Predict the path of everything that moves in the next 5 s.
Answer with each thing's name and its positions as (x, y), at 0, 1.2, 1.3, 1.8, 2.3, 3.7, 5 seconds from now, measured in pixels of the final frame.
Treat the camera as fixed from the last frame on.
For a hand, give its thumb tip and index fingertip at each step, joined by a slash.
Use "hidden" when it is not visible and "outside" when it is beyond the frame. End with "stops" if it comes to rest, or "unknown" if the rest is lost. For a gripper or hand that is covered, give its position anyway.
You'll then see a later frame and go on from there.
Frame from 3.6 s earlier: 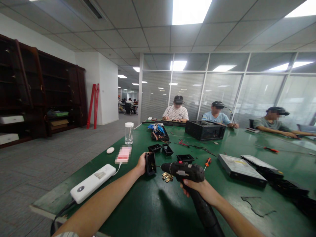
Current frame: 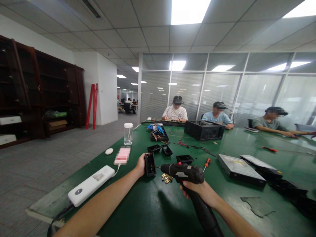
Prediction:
right hand: (185, 182)/(182, 188) (189, 195)/(180, 191) (189, 194)/(181, 191) (188, 195)/(182, 194) (187, 195)/(182, 193) (186, 193)/(182, 196) (186, 194)/(183, 197)

